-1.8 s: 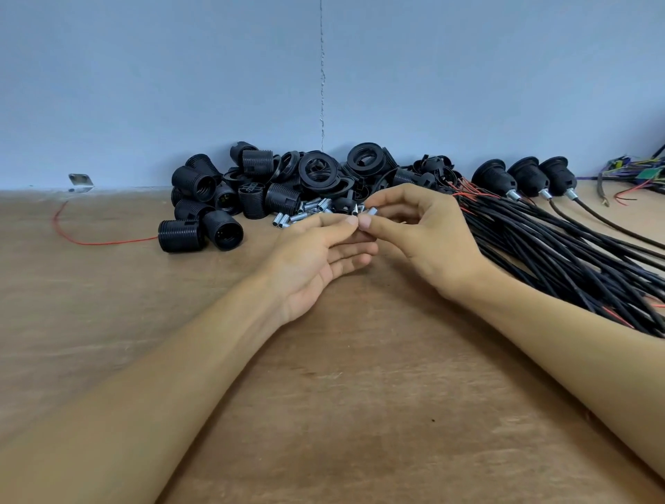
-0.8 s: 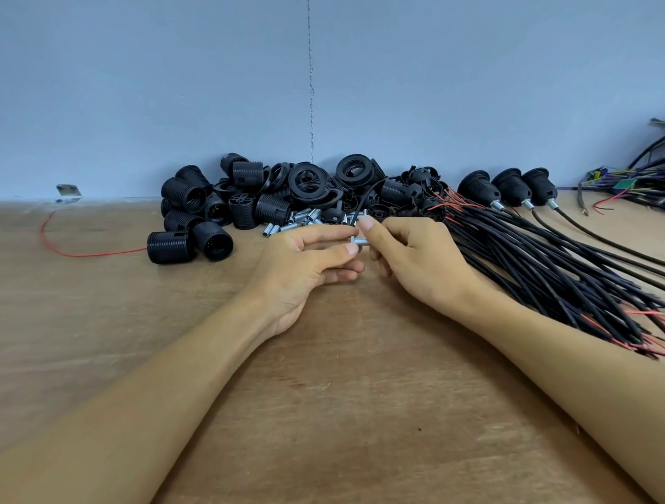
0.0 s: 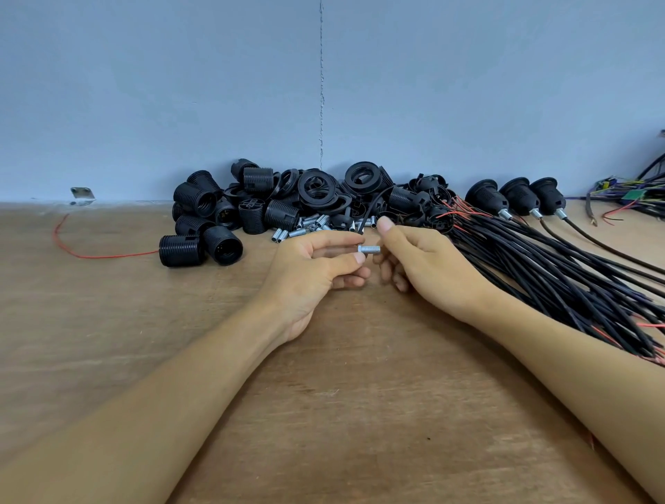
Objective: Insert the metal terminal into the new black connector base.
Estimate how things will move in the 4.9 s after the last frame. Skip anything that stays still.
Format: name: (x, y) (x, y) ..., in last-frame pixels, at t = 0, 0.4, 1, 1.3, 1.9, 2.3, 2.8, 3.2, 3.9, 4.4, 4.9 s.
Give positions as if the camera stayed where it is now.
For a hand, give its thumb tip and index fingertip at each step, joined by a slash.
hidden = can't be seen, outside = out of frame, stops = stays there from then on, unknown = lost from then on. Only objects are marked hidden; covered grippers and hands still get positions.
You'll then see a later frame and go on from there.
threaded metal terminal: (369, 249) (370, 253) (374, 251) (374, 252) (374, 251) (371, 253) (363, 256) (360, 255) (361, 246) (357, 243) (349, 244)
black domed connector base: hidden hidden hidden hidden hidden hidden hidden hidden hidden (379, 225) (368, 241)
left hand: (359, 261)/(362, 241) (359, 267)/(372, 242) (341, 274)/(364, 240) (344, 277)/(364, 240) (344, 278)/(361, 234) (351, 273)/(356, 235) (367, 260)/(364, 249) (367, 258)/(361, 245) (368, 251)/(367, 246) (358, 248)/(357, 242) (351, 245)/(357, 238)
right hand: (374, 227)/(375, 255) (374, 238)/(382, 264) (380, 232)/(389, 261) (379, 233)/(388, 260) (381, 234)/(388, 260) (377, 235)/(386, 261) (373, 242)/(373, 261) (431, 241)/(425, 228) (453, 240)/(435, 231) (388, 232)/(381, 221) (376, 248)/(370, 242)

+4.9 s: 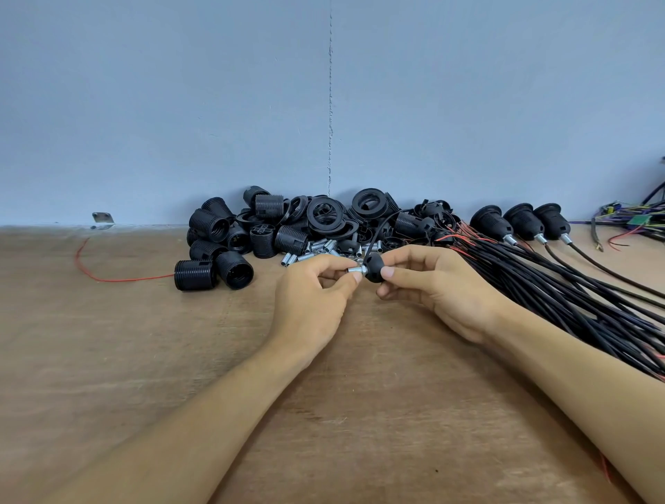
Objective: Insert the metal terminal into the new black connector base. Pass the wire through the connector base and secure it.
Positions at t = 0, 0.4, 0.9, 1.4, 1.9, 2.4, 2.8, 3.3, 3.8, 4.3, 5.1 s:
threaded metal terminal: (356, 270) (356, 271) (358, 272) (356, 266) (359, 264) (361, 270) (370, 266) (384, 279) (389, 280) (389, 282) (378, 284)
black domed connector base: (375, 267) (375, 271) (376, 273) (374, 261) (379, 259) (379, 269) (384, 268) (397, 276) (400, 279) (402, 280) (393, 282)
left hand: (358, 271)/(364, 265) (355, 277)/(359, 267) (358, 279)/(364, 267) (355, 271)/(361, 260) (358, 269)/(362, 259) (360, 274)/(365, 267) (364, 269)/(369, 267) (376, 278)/(381, 284) (382, 279)/(384, 291) (378, 281)/(373, 286) (378, 288)/(383, 285)
right hand: (382, 274)/(377, 268) (383, 276)/(375, 260) (383, 265)/(369, 268) (399, 227)/(372, 288) (399, 228)/(370, 287) (379, 275)/(364, 255) (382, 252)/(392, 295) (385, 242)/(396, 291) (387, 241)/(406, 298) (387, 239)/(401, 302) (479, 238)/(475, 230)

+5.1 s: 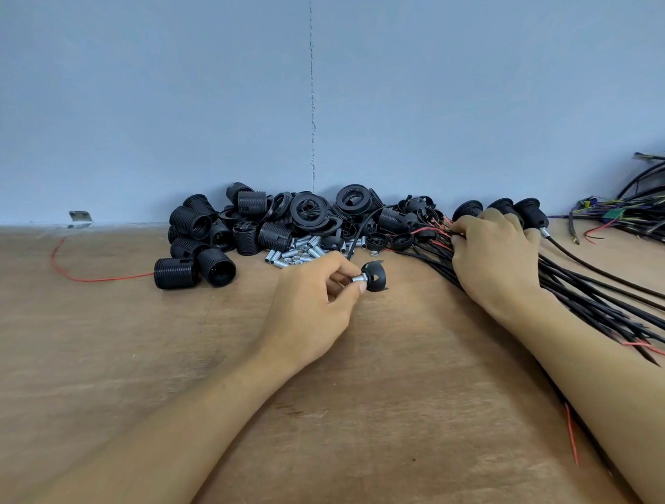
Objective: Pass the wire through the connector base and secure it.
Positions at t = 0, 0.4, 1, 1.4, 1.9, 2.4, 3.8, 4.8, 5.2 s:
threaded metal terminal: (359, 279) (333, 257) hidden hidden hidden hidden hidden (343, 246) (322, 252)
black domed connector base: (374, 276) (346, 258) (339, 253) (328, 251) (331, 260) (337, 265) (370, 257) (328, 244) (300, 244)
black two-wire cable: (453, 234) (496, 295) (382, 287) (394, 208) (449, 201) (426, 223) (421, 214) (352, 254) (365, 262)
left hand: (360, 283)/(364, 279) (327, 253)/(336, 255) (322, 234)/(328, 244) (313, 236)/(321, 245) (315, 262)/(328, 256) (321, 263)/(334, 260) (360, 262)/(358, 267) (351, 259)/(342, 250) (322, 251)/(309, 243)
right hand: (460, 232)/(456, 225) (375, 248)/(367, 236) (359, 284)/(359, 282) (409, 216)/(404, 213) (450, 186)/(429, 210) (436, 191)/(417, 214) (409, 201)/(397, 224) (358, 263)/(340, 265) (397, 264)/(390, 275)

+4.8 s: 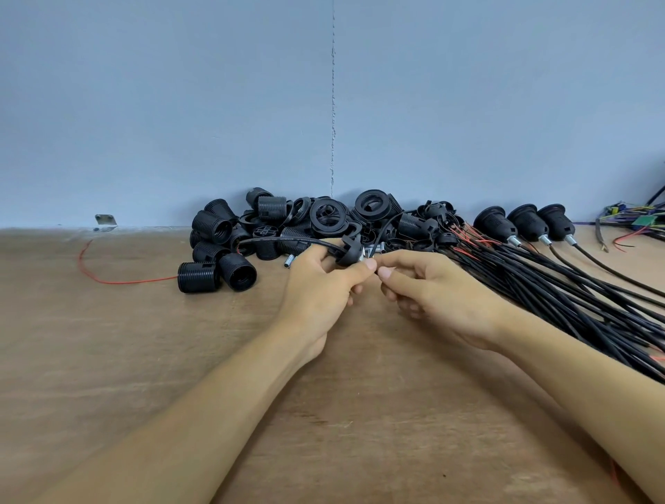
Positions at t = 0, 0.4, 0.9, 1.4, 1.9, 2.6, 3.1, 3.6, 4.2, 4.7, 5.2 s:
threaded metal terminal: (365, 253) (343, 258) (350, 254) (344, 253) (358, 270) (377, 292) (376, 294) (394, 295) hidden hidden hidden
black domed connector base: (350, 250) (321, 250) (330, 253) (325, 250) (341, 267) (362, 289) (360, 290) (377, 288) (411, 293) (421, 273) (417, 281)
black two-wire cable: (374, 261) (386, 268) (423, 255) (438, 247) (470, 266) (477, 292) (477, 289) (487, 284) (502, 286) (500, 285) (495, 284)
black threaded lamp socket: (237, 271) (237, 271) (237, 271) (237, 271) (237, 271) (237, 271) (246, 267) (293, 272) (340, 285) (344, 282) (350, 286)
left hand: (374, 265)/(363, 256) (343, 257)/(330, 248) (353, 253)/(343, 247) (333, 242)/(344, 257) (358, 246)/(377, 267) (317, 257)/(312, 252) (293, 281)/(309, 256) (301, 274)/(296, 260) (332, 297)/(344, 269) (342, 297)/(354, 264) (347, 300)/(360, 270)
right hand: (380, 270)/(362, 272) (418, 270)/(411, 282) (468, 254)/(460, 259) (477, 254)/(467, 252) (370, 280)/(362, 252) (367, 298)/(351, 268) (364, 297)/(349, 268) (368, 296)/(374, 279) (391, 293)/(379, 287) (388, 264)/(386, 269) (379, 275)/(376, 279)

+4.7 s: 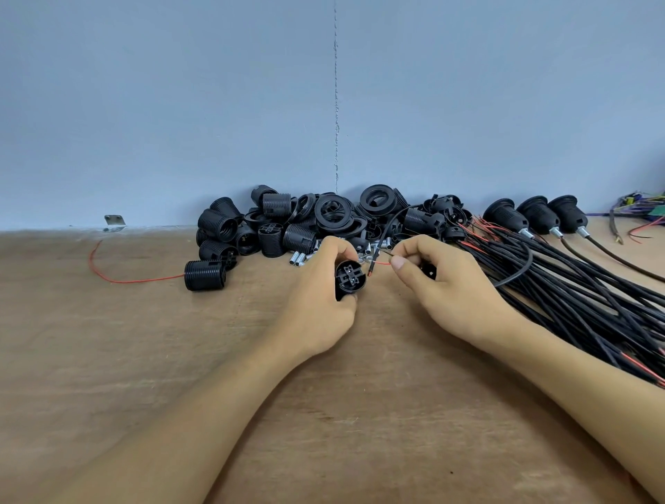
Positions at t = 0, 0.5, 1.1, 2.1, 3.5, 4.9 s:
black domed connector base: (427, 268) (423, 276) (418, 282) (421, 286) hidden (425, 289)
black threaded lamp socket: (349, 279) (355, 282) stops
left hand: (348, 294)/(359, 260) (353, 296)/(365, 266) (356, 299)/(369, 269) (380, 299)/(372, 272) stops
right hand: (393, 260)/(392, 264) (384, 271)/(381, 275) (381, 277)/(379, 282) (382, 278)/(387, 278) (381, 289)/(391, 296) (386, 285)/(387, 290)

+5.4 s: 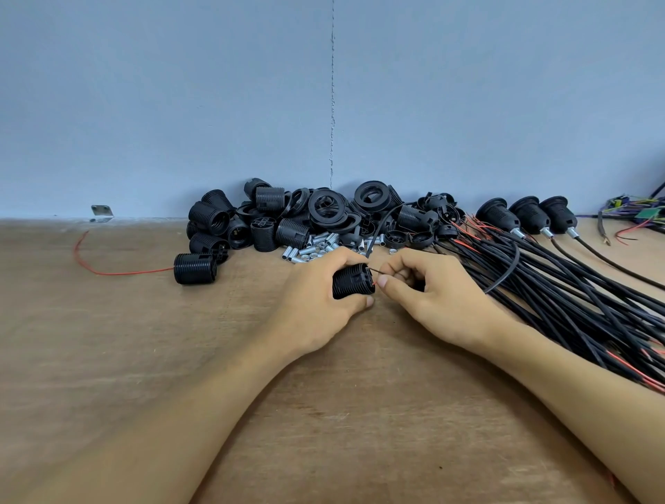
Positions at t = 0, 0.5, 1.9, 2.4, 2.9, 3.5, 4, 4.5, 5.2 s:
black domed connector base: (418, 284) (413, 286) (415, 311) (415, 320) (415, 310) (416, 315) (417, 320) (416, 315) hidden
left hand: (370, 298)/(370, 267) (372, 300)/(370, 268) (369, 300)/(371, 269) (357, 299)/(375, 273) (362, 295)/(376, 270) (364, 300)/(376, 274) (369, 303)/(382, 274) (368, 296)/(378, 266) (367, 304)/(386, 281)

